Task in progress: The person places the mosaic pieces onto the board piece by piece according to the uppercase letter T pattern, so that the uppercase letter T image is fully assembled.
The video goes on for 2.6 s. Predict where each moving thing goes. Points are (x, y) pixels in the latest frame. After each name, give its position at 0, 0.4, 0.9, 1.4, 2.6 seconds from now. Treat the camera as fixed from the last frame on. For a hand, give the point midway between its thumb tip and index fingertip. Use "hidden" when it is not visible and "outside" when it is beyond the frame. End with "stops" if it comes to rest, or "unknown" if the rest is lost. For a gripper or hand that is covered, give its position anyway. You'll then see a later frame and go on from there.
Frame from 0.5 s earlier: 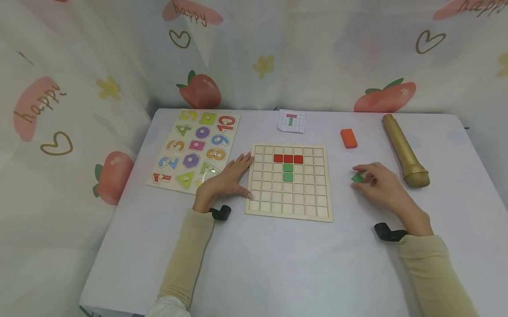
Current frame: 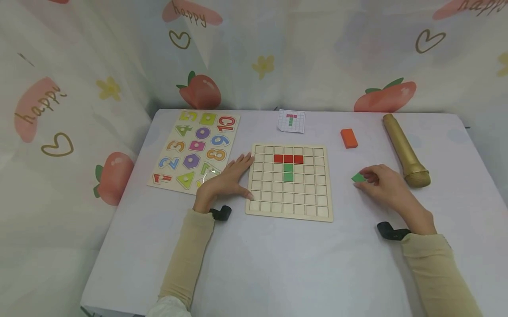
green square mosaic tile: (358, 178) (356, 179) (345, 179) (330, 179) (300, 182)
right hand: (367, 180) (364, 181) (354, 180) (337, 181) (308, 184)

